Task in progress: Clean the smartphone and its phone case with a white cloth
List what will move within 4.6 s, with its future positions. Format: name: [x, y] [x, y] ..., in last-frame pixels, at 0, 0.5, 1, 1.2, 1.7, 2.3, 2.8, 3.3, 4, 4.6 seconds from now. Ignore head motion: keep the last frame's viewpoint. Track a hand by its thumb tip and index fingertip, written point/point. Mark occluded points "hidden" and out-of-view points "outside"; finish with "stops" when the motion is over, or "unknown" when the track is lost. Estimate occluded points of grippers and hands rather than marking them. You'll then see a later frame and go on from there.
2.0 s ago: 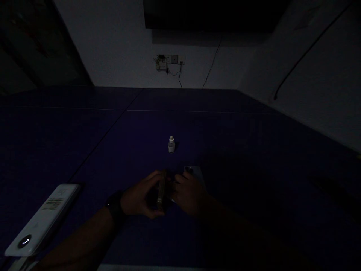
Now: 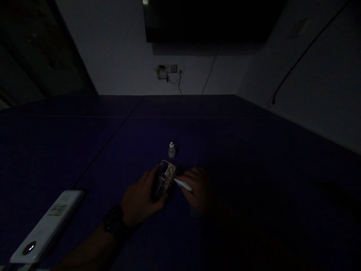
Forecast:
patterned phone case: [165, 179] [161, 183] [164, 190] [161, 192] [161, 189] [166, 183] [166, 185] stops
white cloth: [183, 184] [182, 180] [192, 183] [191, 167] [192, 163] [191, 164] [188, 161] [175, 166] stops
left hand: [165, 195]/[159, 166] [166, 191]/[157, 172] [155, 224]/[170, 171] [173, 179]/[174, 155] [161, 179]/[155, 170] [159, 210]/[162, 160] [160, 215]/[164, 163] stops
right hand: [181, 185]/[173, 181] [183, 186]/[174, 179] [187, 174]/[183, 174] [188, 157]/[186, 161] [193, 154]/[191, 158] [192, 155]/[191, 160] [190, 160]/[185, 157] [179, 173]/[168, 171] stops

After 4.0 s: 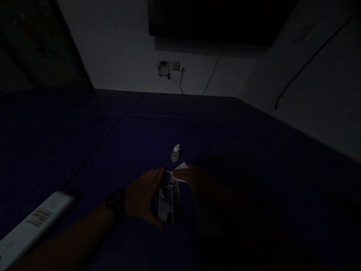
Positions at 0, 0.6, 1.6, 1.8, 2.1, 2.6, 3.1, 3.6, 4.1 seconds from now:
white cloth: [180, 172] [178, 174] [178, 178] [178, 174] [177, 174] [179, 178] [180, 186] [177, 187] [177, 191]
right hand: [184, 181]/[172, 178] [182, 183]/[170, 180] [183, 191]/[168, 185] [182, 189]/[169, 179] [182, 188]/[168, 178] [183, 191]/[168, 183] [182, 198]/[173, 188] [183, 194]/[169, 184] [180, 197]/[173, 193]

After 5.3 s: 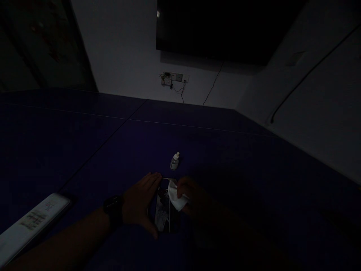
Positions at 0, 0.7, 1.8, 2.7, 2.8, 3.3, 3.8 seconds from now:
white cloth: [177, 196] [175, 190] [174, 187] [176, 181] [178, 184] [175, 188] [179, 182]
right hand: [181, 203]/[178, 199] [180, 198]/[171, 195] [176, 193]/[169, 190] [177, 189]/[169, 185] [178, 191]/[171, 188] [180, 193]/[170, 191] [180, 188]/[172, 187]

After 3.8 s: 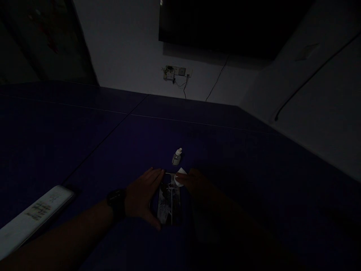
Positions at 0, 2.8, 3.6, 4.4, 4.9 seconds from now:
white cloth: [180, 178] [182, 204] [179, 210] [183, 215] [173, 216]
right hand: [182, 184]/[174, 182] [187, 213]/[179, 212] [181, 224]/[176, 213] [187, 219]/[179, 222] [180, 223]/[172, 227]

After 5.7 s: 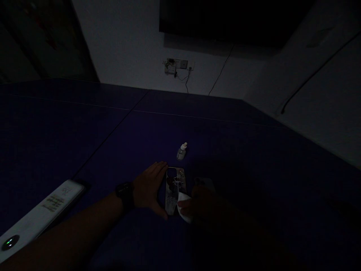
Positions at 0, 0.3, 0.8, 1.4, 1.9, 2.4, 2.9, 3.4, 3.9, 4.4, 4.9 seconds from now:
white cloth: [184, 207] [183, 205] [172, 208] [182, 207] [174, 208] [179, 204] [173, 200] [182, 200] [174, 198] [173, 192] [173, 190]
right hand: [188, 216]/[177, 216] [183, 216]/[175, 216] [182, 215]/[170, 213] [183, 212]/[173, 213] [181, 214]/[171, 214] [179, 211]/[170, 211] [179, 209]/[168, 205] [181, 209]/[173, 207] [178, 204]/[168, 202] [176, 201]/[166, 199] unknown

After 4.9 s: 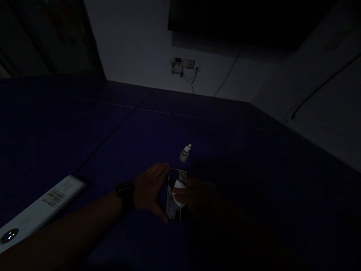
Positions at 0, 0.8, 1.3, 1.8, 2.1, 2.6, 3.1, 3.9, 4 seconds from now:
white cloth: [174, 192] [174, 190] [175, 186] [180, 188] [177, 182] [182, 184] [184, 173] [184, 177] [183, 179]

